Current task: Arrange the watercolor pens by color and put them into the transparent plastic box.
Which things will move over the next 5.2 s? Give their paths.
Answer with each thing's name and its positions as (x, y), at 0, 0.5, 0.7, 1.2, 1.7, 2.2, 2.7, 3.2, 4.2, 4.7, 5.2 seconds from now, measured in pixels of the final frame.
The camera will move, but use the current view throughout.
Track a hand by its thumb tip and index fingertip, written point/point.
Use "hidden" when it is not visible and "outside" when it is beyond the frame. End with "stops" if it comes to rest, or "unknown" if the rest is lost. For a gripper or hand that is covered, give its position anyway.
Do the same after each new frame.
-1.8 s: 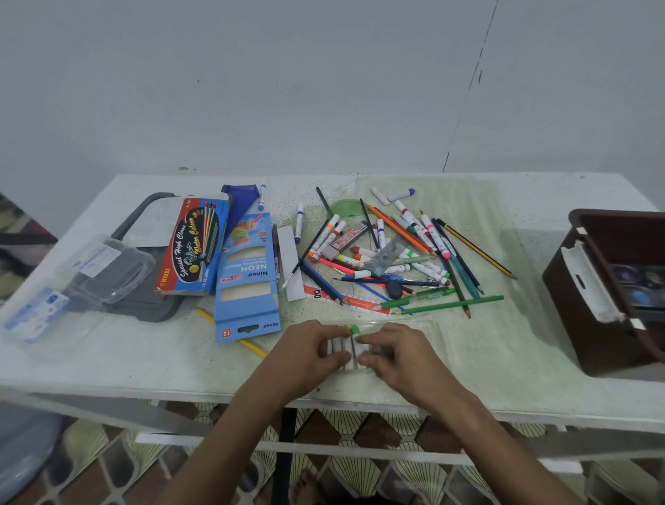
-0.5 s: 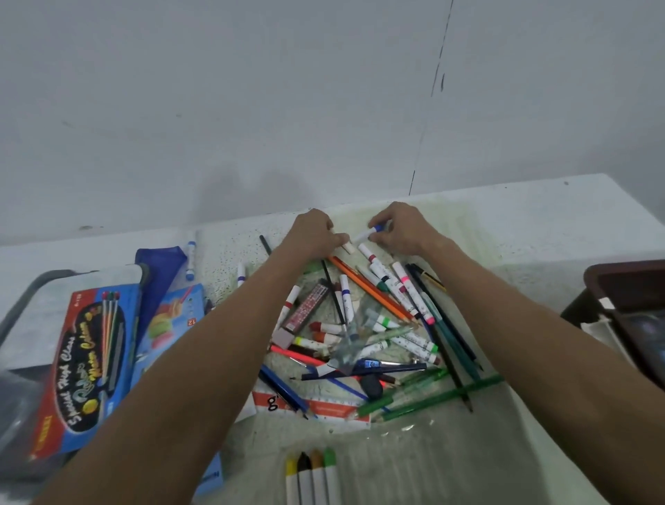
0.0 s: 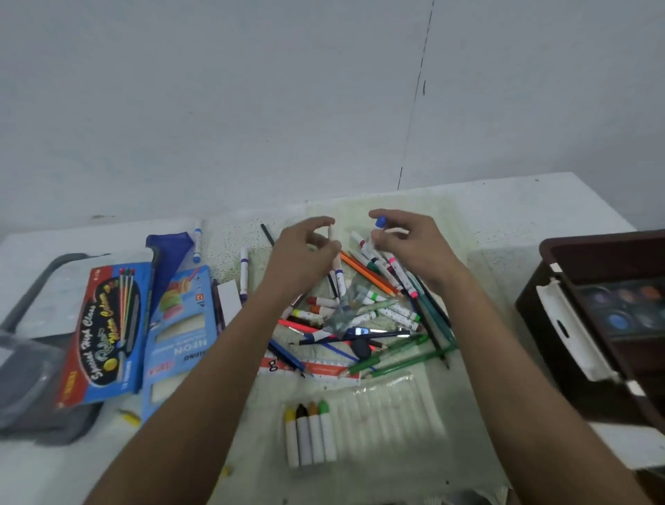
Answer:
blue-tipped crayon: (380, 225) (364, 418) (356, 418) (351, 423) stops
white crayon: (330, 233) (330, 429) (330, 423) (337, 438) (339, 429) stops
red-tipped crayon: (321, 310) (321, 310) (321, 310) (321, 310) (321, 310) (321, 310) (316, 306) (311, 303) (300, 336) (357, 411) (361, 417)
brown-tipped crayon: (322, 302) (322, 302) (322, 302) (322, 302) (322, 302) (322, 302) hidden hidden (339, 323) (375, 399) (371, 415)
left hand: (338, 240)/(335, 218) (344, 423)/(334, 414) (343, 416)/(333, 408) (339, 424)/(336, 408) (346, 444)/(341, 413) (323, 384)/(320, 360) (317, 296)/(316, 282) (319, 300)/(317, 295) (295, 322)/(297, 304) (364, 406)/(357, 417) (373, 437)/(363, 409)
right hand: (373, 233)/(368, 217) (356, 425)/(356, 407) (346, 422)/(349, 411) (359, 423)/(349, 406) (348, 441)/(341, 410) (362, 390)/(351, 375) (337, 280)/(332, 269) (323, 286)/(332, 263) (336, 334)/(340, 324) (367, 414)/(379, 411) (375, 430)/(367, 412)

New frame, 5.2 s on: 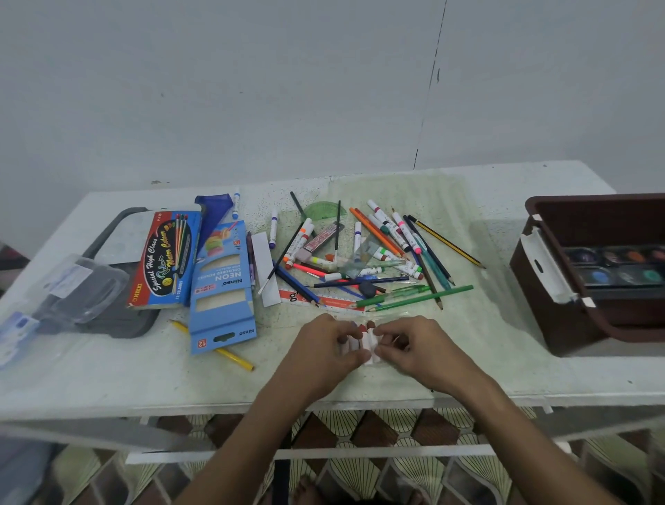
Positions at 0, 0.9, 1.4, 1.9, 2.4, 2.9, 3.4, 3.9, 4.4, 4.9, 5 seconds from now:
orange-tipped crayon: (323, 257) hidden hidden hidden hidden (336, 255) (329, 257) (367, 316) (384, 343) stops
dark green-tipped crayon: hidden hidden hidden hidden (388, 233) (394, 230) (380, 254) (398, 328) (393, 339) stops
left hand: (372, 345)/(365, 328) (374, 347)/(371, 324) (362, 317)/(362, 306) (341, 240)/(345, 235) (334, 253)/(341, 254) (333, 255)/(336, 249) (325, 255)/(332, 246) (374, 317)/(367, 303) (383, 319)/(381, 323) (386, 339)/(385, 329) (384, 339)/(386, 328)
right hand: (374, 343)/(369, 332) (378, 339)/(369, 325) (374, 327)/(367, 310) (383, 221)/(381, 216) (379, 229)/(385, 228) (383, 229)/(382, 220) (386, 249)/(385, 227) (385, 321)/(383, 306) (399, 320)/(394, 322) (397, 341)/(390, 323) (397, 340)/(389, 321)

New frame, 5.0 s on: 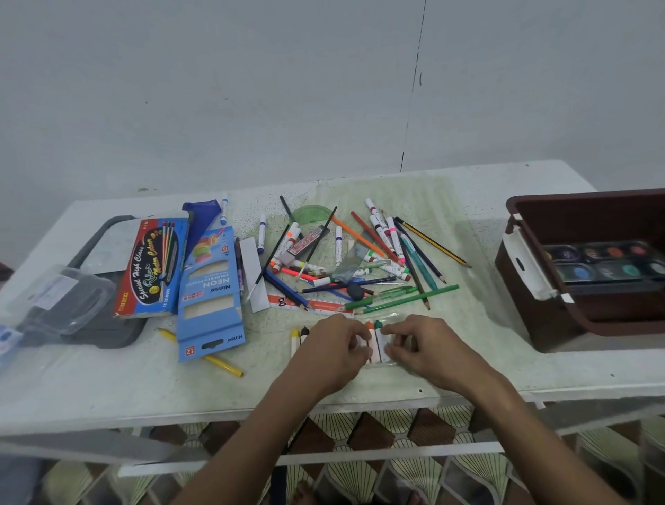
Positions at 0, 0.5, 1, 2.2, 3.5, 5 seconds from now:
yellow-tipped crayon: hidden hidden hidden (351, 256) (355, 248) (391, 335)
clear set square: (349, 262) (349, 262) (349, 262) (330, 251) stops
left hand: (372, 341)/(374, 330) (383, 343)/(381, 320) (383, 346)/(380, 319) (308, 259)/(308, 252) (314, 271)/(313, 254) (324, 321)/(321, 303)
right hand: (385, 341)/(377, 322) (382, 342)/(374, 321) (381, 347)/(375, 324) (369, 264)/(367, 265) (357, 252)/(363, 253) (383, 336)/(391, 319)

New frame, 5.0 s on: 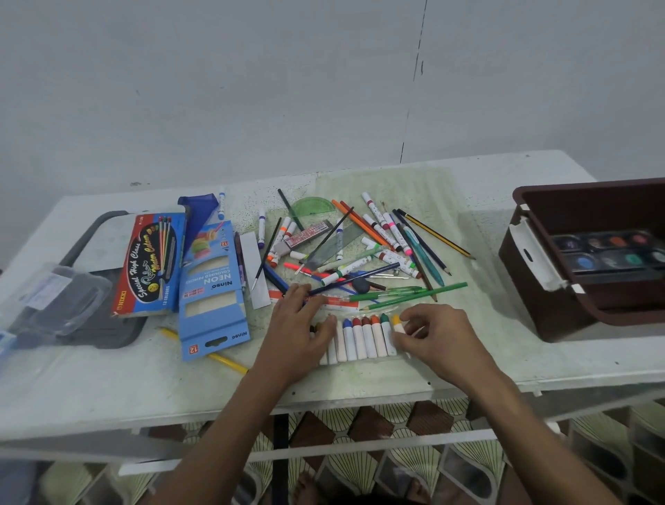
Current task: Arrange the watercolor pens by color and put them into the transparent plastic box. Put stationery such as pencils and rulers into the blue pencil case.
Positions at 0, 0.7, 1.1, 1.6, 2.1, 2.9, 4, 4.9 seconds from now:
yellow-tipped crayon: (399, 328) (398, 328) (395, 328) (395, 327) (472, 335) stops
clear plastic crayon tray: (355, 340) (355, 340) (355, 340) (355, 340) (354, 337) (428, 335) (421, 335) (421, 335)
red and blue pencil box: (150, 263) (150, 263) (150, 263) (150, 263) (150, 263) (150, 263) (150, 263) (165, 269)
left hand: (330, 315)/(325, 298) (330, 316)/(324, 296) (330, 315)/(325, 296) (331, 315)/(329, 300) (333, 364)/(310, 305) (403, 363)/(376, 299) (208, 295)/(196, 271) (148, 209)/(144, 202)
right hand: (391, 330)/(398, 313) (392, 325)/(394, 318) (388, 325)/(391, 318) (394, 329)/(390, 318) (395, 363)/(396, 297) (474, 365)/(482, 308) (248, 296)/(247, 266) (195, 204)/(205, 195)

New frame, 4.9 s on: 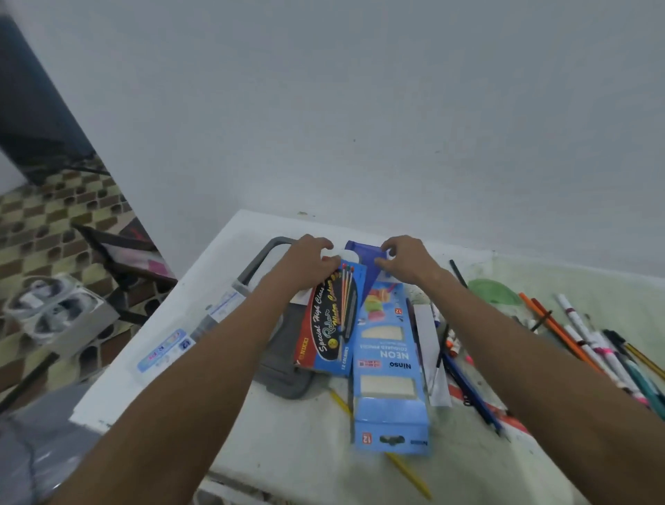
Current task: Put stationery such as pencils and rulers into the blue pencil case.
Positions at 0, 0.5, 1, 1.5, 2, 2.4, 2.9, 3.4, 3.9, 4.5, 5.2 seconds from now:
blue mesh pencil case: (366, 262) (374, 269) (440, 290) (563, 378) (607, 415) (625, 420) outside outside outside outside outside
red and blue pencil box: (331, 318) (326, 324) (334, 346) (339, 338) stops
small pink-labelled lead case: (497, 329) (497, 329) (497, 329) (497, 329) (497, 329) (497, 329) (497, 329) (531, 329) (542, 345) (535, 354) (611, 393)
clear set square: (548, 363) (548, 363) (548, 363) (548, 363) (548, 363) (548, 363) (548, 363) (548, 363) (562, 362) (565, 361) (649, 401)
left hand: (340, 256)/(330, 245) (347, 260)/(339, 258) (397, 267)/(388, 257) (543, 354)/(546, 341) (590, 398)/(578, 368) (562, 391)/(567, 369) (499, 331)/(500, 299) (522, 342)/(522, 326) (543, 366)/(525, 360) (533, 371)/(518, 367) (624, 412)/(612, 408)
right hand: (377, 259)/(383, 250) (383, 270)/(389, 252) (475, 264)/(479, 233) (600, 367)/(599, 342) (616, 416)/(615, 377) outside outside outside outside outside outside

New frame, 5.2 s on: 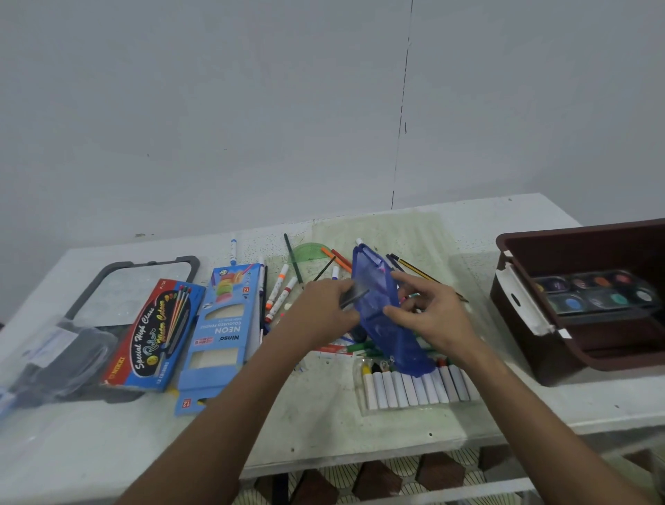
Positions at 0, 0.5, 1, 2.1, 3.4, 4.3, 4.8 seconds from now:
blue mesh pencil case: (387, 310) (395, 317) (392, 311) (402, 298) (402, 308) (437, 338) (450, 345)
small pink-labelled lead case: (351, 296) (372, 278) (396, 290) (393, 284) (392, 297) (431, 332) (449, 340)
green protractor: (310, 252) (310, 252) (310, 252) (310, 252) (285, 264) (349, 334) (377, 333)
left hand: (358, 306)/(354, 306) (384, 295)/(375, 272) (358, 303)/(359, 294) (375, 273)/(375, 250) (292, 276)/(271, 240) (347, 351)/(354, 313) (367, 338)/(380, 318)
right hand: (387, 308)/(388, 273) (393, 314)/(392, 277) (404, 305)/(404, 271) (409, 287)/(407, 266) (405, 309)/(413, 272) (440, 348)/(450, 300) (449, 356)/(463, 309)

